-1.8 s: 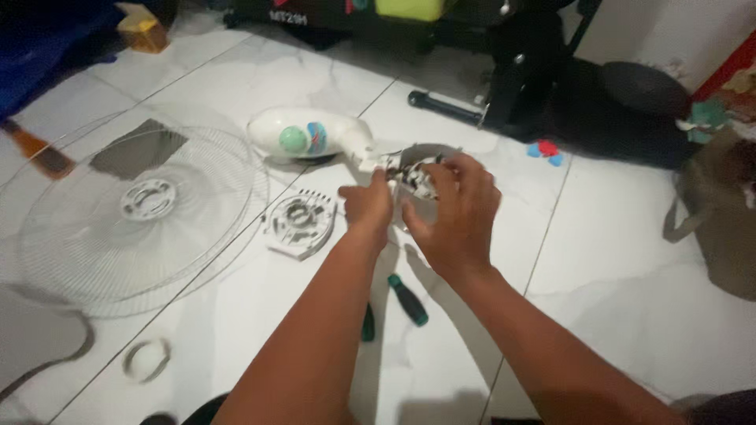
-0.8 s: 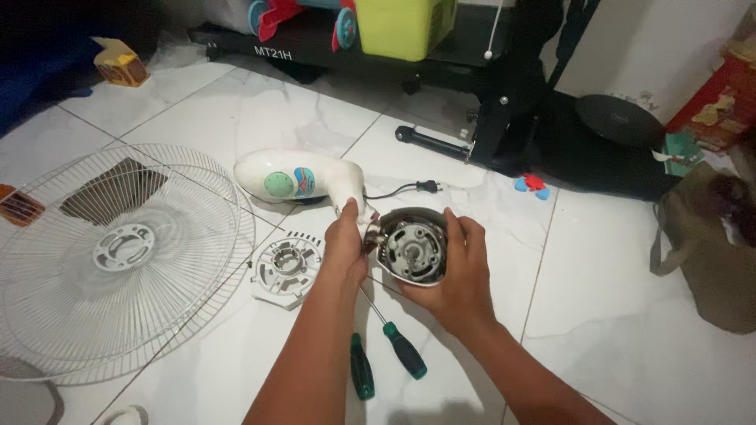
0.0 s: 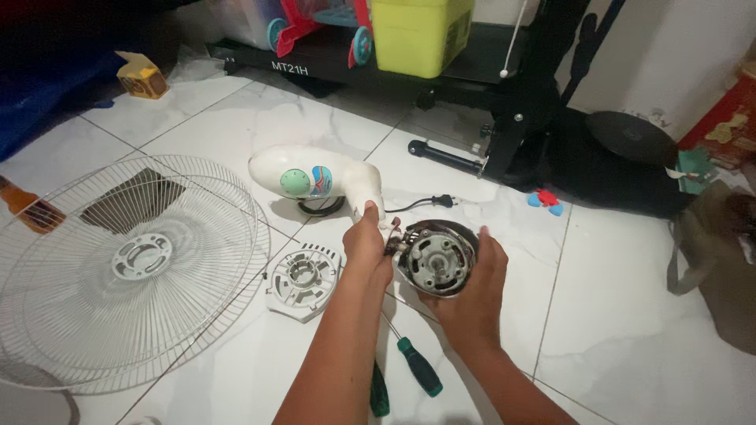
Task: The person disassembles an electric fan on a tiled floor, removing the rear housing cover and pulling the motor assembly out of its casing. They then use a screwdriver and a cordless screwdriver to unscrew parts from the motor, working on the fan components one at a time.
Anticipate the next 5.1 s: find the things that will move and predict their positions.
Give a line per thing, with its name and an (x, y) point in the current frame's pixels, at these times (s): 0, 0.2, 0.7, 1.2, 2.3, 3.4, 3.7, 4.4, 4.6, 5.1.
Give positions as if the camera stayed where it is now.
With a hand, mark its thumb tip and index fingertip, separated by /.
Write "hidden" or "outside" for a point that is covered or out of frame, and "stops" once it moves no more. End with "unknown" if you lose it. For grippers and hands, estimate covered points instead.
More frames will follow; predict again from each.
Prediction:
white fan body with motor and housing: (423, 254) (423, 252) (415, 250) (408, 237) (411, 258) (421, 264) (417, 267) (416, 277) (415, 279) (406, 279)
left hand: (369, 196)/(381, 205) (366, 194)/(381, 203) (357, 193)/(374, 199) (348, 177)/(366, 180) (363, 182)/(381, 189) (372, 185)/(391, 194) (368, 190)/(390, 199) (373, 202)/(388, 211) (373, 202)/(389, 211) (365, 207)/(382, 214)
right hand: (419, 288)/(486, 229) (413, 288)/(489, 234) (417, 297)/(462, 236) (420, 291)/(458, 231) (411, 320)/(451, 244) (418, 299)/(475, 246) (415, 305)/(476, 254) (457, 321)/(457, 317) (454, 320)/(452, 313) (454, 318)/(458, 317)

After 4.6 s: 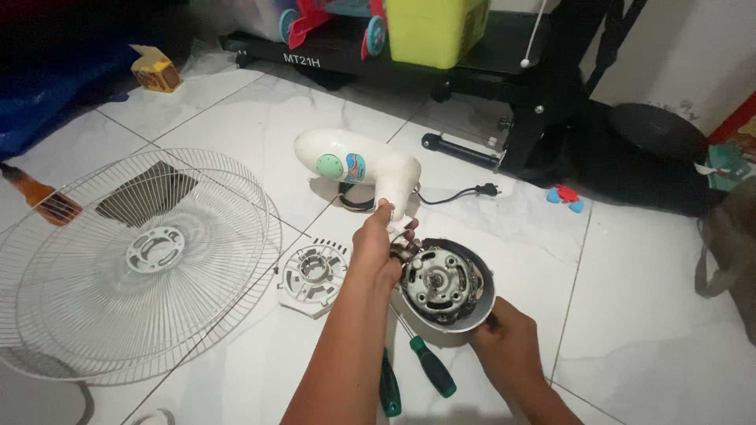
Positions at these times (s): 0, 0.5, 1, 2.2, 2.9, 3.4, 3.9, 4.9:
white fan body with motor and housing: (429, 276) (419, 276) (405, 279) (400, 261) (393, 266) stops
left hand: (386, 197)/(403, 206) (378, 202)/(395, 209) (372, 203)/(385, 215) (476, 271)/(473, 232) (449, 277)/(448, 279) (447, 291)/(454, 282) (437, 302)/(453, 283) (449, 290)/(451, 280)
right hand: (468, 320)/(467, 312) (468, 317)/(473, 316) (470, 313)/(466, 300) (471, 296)/(460, 299) (467, 293)/(461, 301) (467, 305)/(469, 302) (465, 314)/(466, 304) (465, 303)/(464, 314)

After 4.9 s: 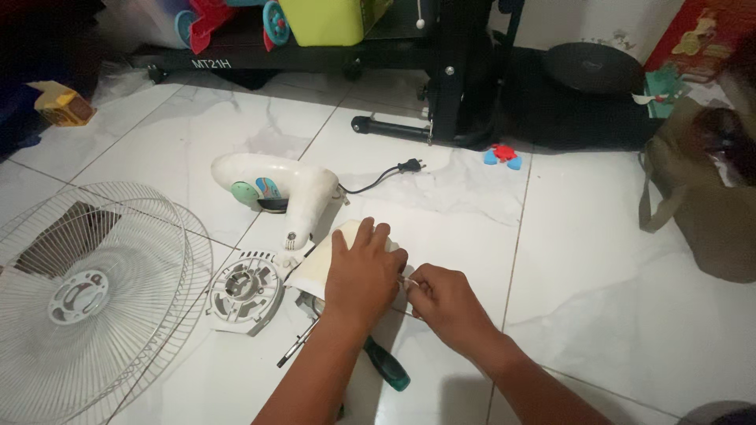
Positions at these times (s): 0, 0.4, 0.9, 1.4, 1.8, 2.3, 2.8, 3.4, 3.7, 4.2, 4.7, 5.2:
left hand: (393, 277)/(393, 266) (392, 275)/(393, 266) (390, 279)/(395, 263) (389, 296)/(397, 263) (393, 284)/(394, 267) (390, 279)/(390, 269) (387, 291)/(391, 269) (390, 284)/(392, 270) (387, 291)/(392, 271) (387, 290)/(390, 272) (388, 282)/(390, 270) (384, 269)/(392, 264)
right hand: (408, 287)/(411, 298) (414, 285)/(408, 298) (409, 288)/(412, 293) (414, 275)/(403, 305) (412, 279)/(401, 306) (400, 291)/(404, 286) (403, 293)/(407, 290) (400, 294)/(411, 293) (405, 283)/(401, 307) (404, 282)/(399, 301) (400, 284)/(404, 305) (405, 278)/(407, 275)

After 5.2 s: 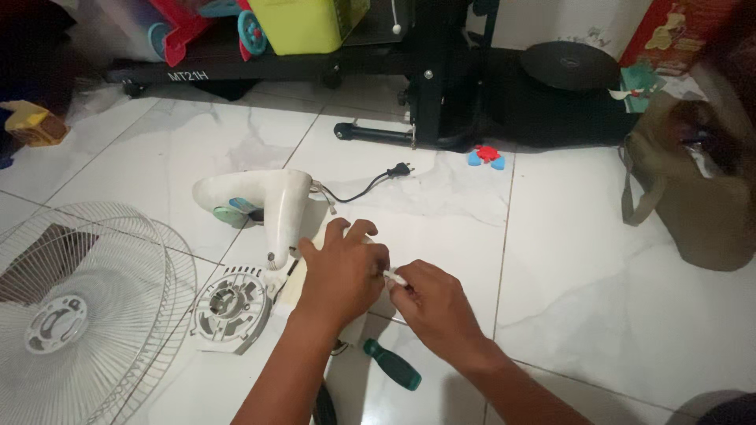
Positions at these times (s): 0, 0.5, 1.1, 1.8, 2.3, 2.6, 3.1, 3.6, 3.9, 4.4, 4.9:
left hand: (373, 277)/(381, 272) (379, 272)/(380, 271) (376, 275)/(379, 272) (370, 277)/(377, 270) (372, 280)/(374, 273) (373, 274)/(377, 268) (379, 282)/(376, 278) (372, 298)/(376, 280) stops
right hand: (394, 286)/(396, 281) (388, 273)/(396, 300) (392, 277)/(394, 298) (395, 290)/(399, 286) (391, 261)/(383, 302) (388, 272)/(392, 288) (381, 279)/(389, 297) (385, 292)/(391, 294) (383, 285)/(387, 289) (385, 283)/(381, 295) (388, 277)/(385, 308)

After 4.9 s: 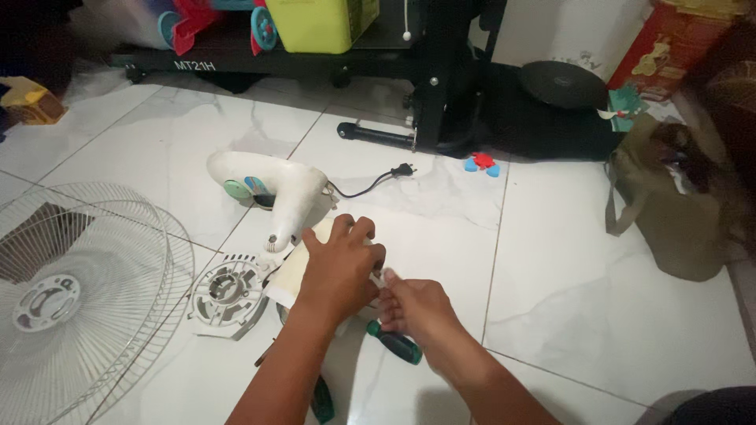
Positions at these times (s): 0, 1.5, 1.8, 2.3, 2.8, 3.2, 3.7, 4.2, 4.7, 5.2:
left hand: (373, 288)/(372, 274) (380, 285)/(375, 272) (374, 291)/(376, 277) (374, 281)/(373, 277) (371, 287)/(374, 278) (371, 286)/(374, 276) (367, 297)/(387, 234) (364, 300)/(376, 233) stops
right hand: (385, 272)/(380, 302) (382, 280)/(383, 294) (387, 290)/(387, 278) (389, 292)/(395, 295) (389, 293)/(394, 289) (389, 293)/(395, 288) (391, 295)/(393, 294) (390, 292)/(391, 296) (388, 291)/(391, 292) (395, 276)/(386, 305)

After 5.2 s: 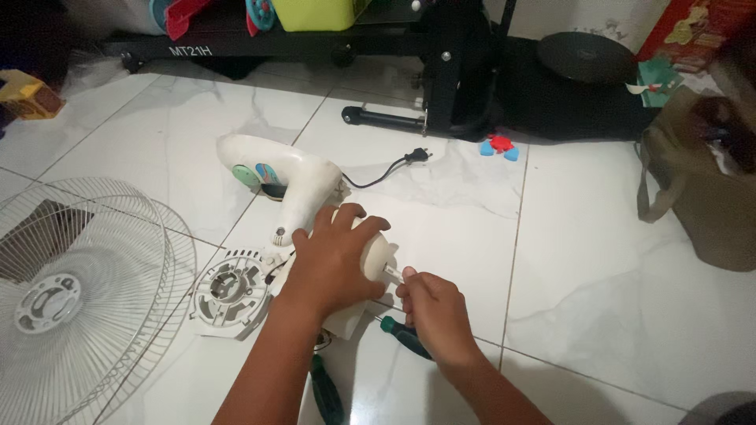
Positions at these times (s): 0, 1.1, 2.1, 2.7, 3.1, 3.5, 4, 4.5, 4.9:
white fan body with motor and housing: (319, 266) (317, 266) (329, 274) (330, 274) (330, 276) (332, 277) (331, 280) (332, 277) (334, 273)
left hand: (377, 296)/(387, 228) (376, 295)/(385, 225) (381, 288)/(343, 238) (377, 286)/(346, 240) (379, 292)/(351, 230) (381, 294)/(356, 234) (309, 266)/(307, 221) (319, 352)/(313, 257) (325, 349)/(316, 261)
right hand: (407, 270)/(397, 301) (403, 282)/(402, 295) (395, 284)/(394, 298) (402, 296)/(400, 306) (397, 295)/(393, 300) (392, 296)/(409, 241) (365, 257)/(381, 247) (357, 259)/(417, 259) (342, 263)/(408, 286)

